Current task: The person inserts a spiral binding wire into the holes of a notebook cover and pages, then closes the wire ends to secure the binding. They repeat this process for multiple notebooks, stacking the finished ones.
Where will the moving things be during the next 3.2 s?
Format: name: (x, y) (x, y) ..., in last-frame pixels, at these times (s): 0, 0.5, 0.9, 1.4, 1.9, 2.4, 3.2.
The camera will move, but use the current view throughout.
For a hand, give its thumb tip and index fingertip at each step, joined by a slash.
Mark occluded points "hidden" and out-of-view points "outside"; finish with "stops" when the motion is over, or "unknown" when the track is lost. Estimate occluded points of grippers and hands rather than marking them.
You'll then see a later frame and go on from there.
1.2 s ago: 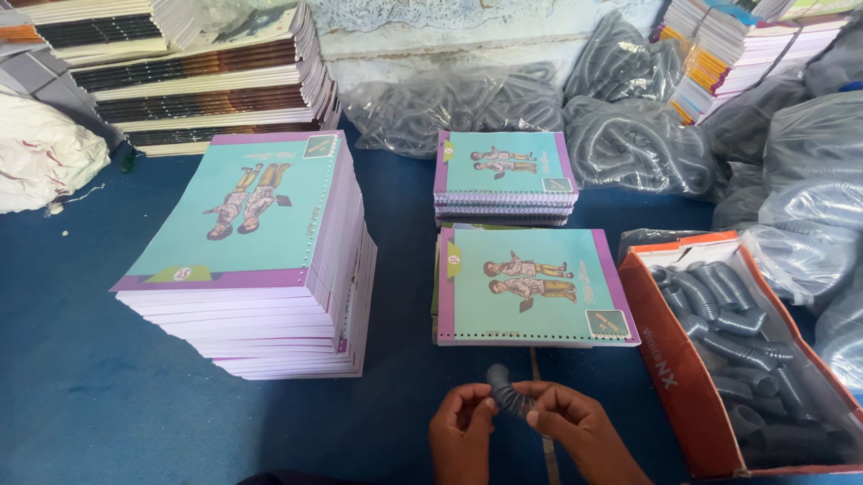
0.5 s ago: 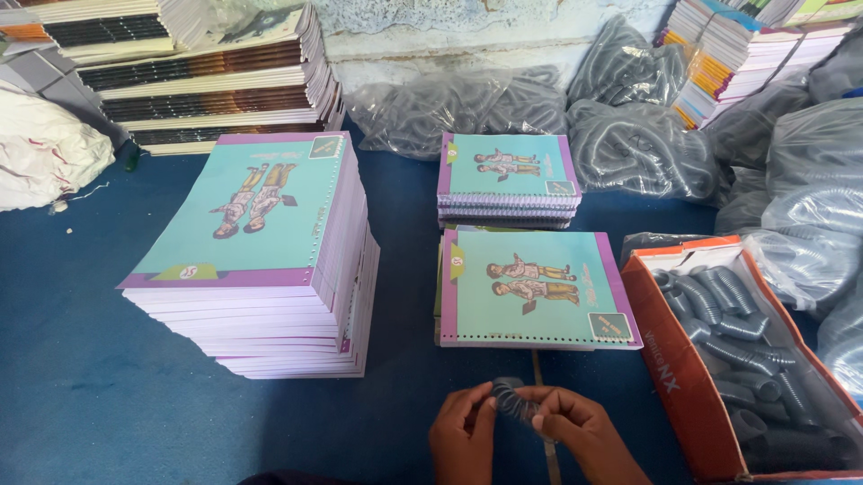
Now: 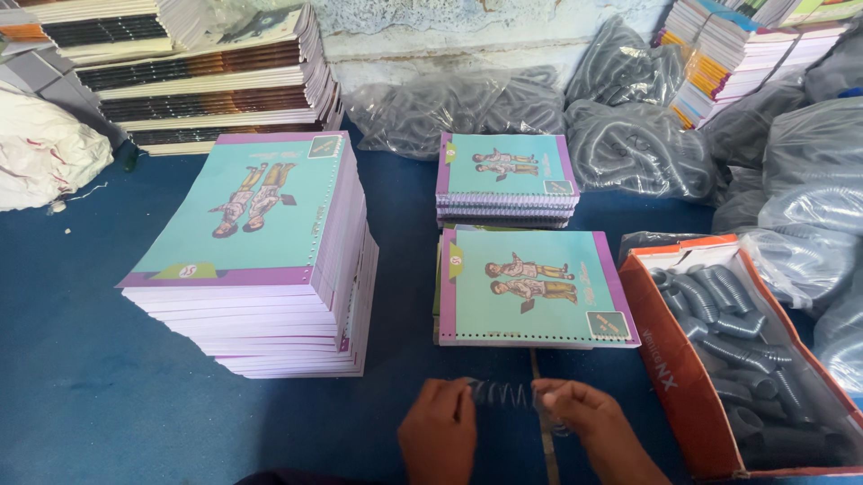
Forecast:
clear plastic spiral binding coil: (506, 395) (510, 379) (510, 379) (506, 378) (509, 404) (516, 414) (514, 402)
left hand: (464, 392)/(463, 381) (393, 382)/(391, 380) (360, 388)/(357, 386) (353, 387)/(351, 386) (464, 399)/(458, 401) (497, 408)/(489, 391) (523, 424)/(517, 396)
right hand: (549, 395)/(540, 394) (632, 372)/(618, 373) (665, 371)/(650, 371) (671, 367)/(657, 369) (545, 405)/(552, 419) (537, 407)/(533, 406) (533, 412)/(523, 416)

